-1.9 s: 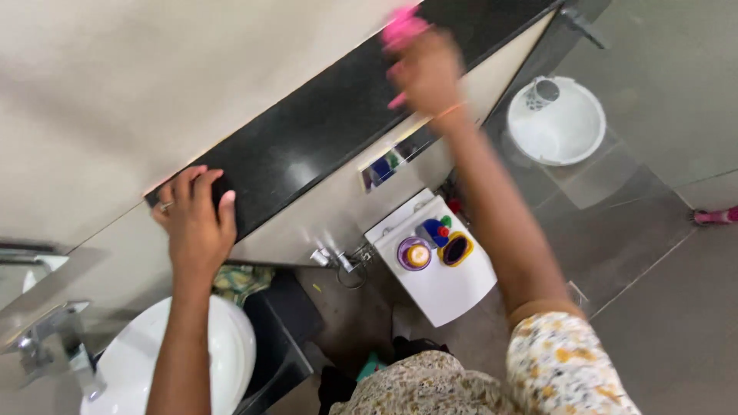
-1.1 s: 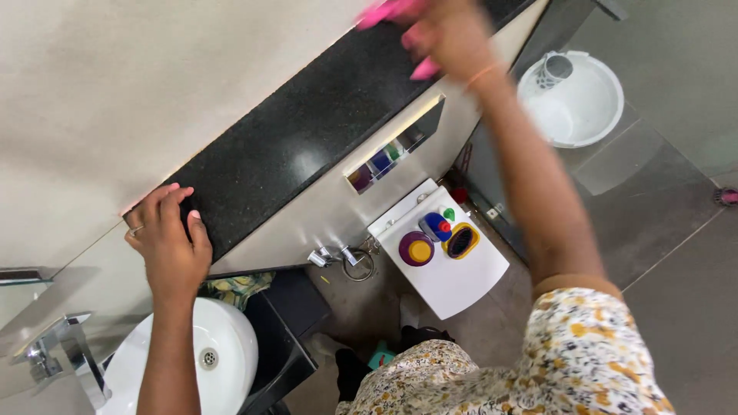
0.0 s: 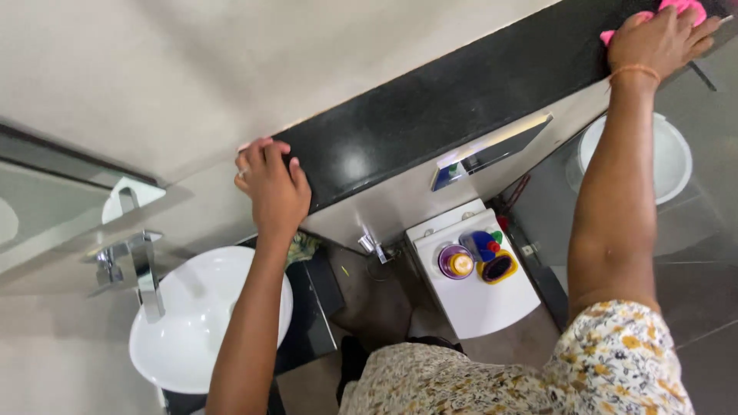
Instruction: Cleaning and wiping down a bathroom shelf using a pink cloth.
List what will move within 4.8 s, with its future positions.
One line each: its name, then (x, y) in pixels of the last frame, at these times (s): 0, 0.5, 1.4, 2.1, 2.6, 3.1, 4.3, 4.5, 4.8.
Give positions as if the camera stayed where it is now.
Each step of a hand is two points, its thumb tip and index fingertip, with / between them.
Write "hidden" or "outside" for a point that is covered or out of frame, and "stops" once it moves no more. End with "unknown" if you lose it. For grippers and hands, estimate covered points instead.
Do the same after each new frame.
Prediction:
pink cloth: (663, 18) (358, 122) (264, 194) (308, 215) (320, 212) (308, 213) (293, 204) (332, 220) (301, 206)
left hand: (294, 163)/(286, 150) (285, 165)/(277, 150) (292, 206)/(282, 195) (309, 219)/(299, 204) (313, 211)/(314, 205) (304, 214)/(299, 198) (292, 203)/(288, 185) (321, 212)/(319, 204) (291, 201)/(296, 185)
right hand: (652, 22)/(674, 10) (344, 149)/(348, 107) (352, 124)/(353, 124) (353, 125)/(355, 125) (356, 125)/(357, 126) (365, 133)/(364, 133) (367, 122)/(372, 124) stops

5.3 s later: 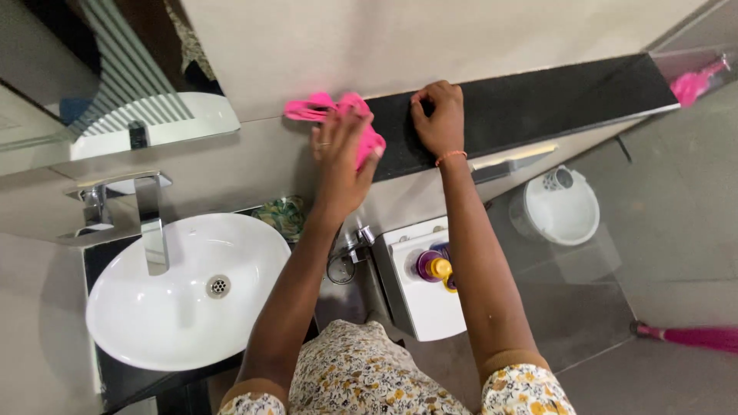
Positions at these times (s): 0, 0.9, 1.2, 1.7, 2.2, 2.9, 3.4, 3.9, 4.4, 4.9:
pink cloth: (344, 122) (381, 127) (385, 125) (383, 124) (386, 122) (452, 111) (380, 115) (552, 96) (455, 103) (650, 94)
left hand: (373, 148)/(359, 111) (352, 107)/(347, 86) (358, 126)/(369, 100) (356, 127)/(371, 91) (358, 124)/(368, 93) (352, 126)/(364, 109) (357, 123)/(363, 105) (359, 123)/(365, 115) (369, 117)/(371, 110) (364, 119)/(365, 114)
right hand: (415, 99)/(418, 100) (415, 100)/(418, 100) (408, 95)/(413, 93) (393, 170)/(403, 182) (392, 142)/(400, 110) (445, 115)/(452, 92) (380, 138)/(383, 124) (522, 104)/(529, 99) (442, 124)/(433, 114) (635, 98)/(638, 92)

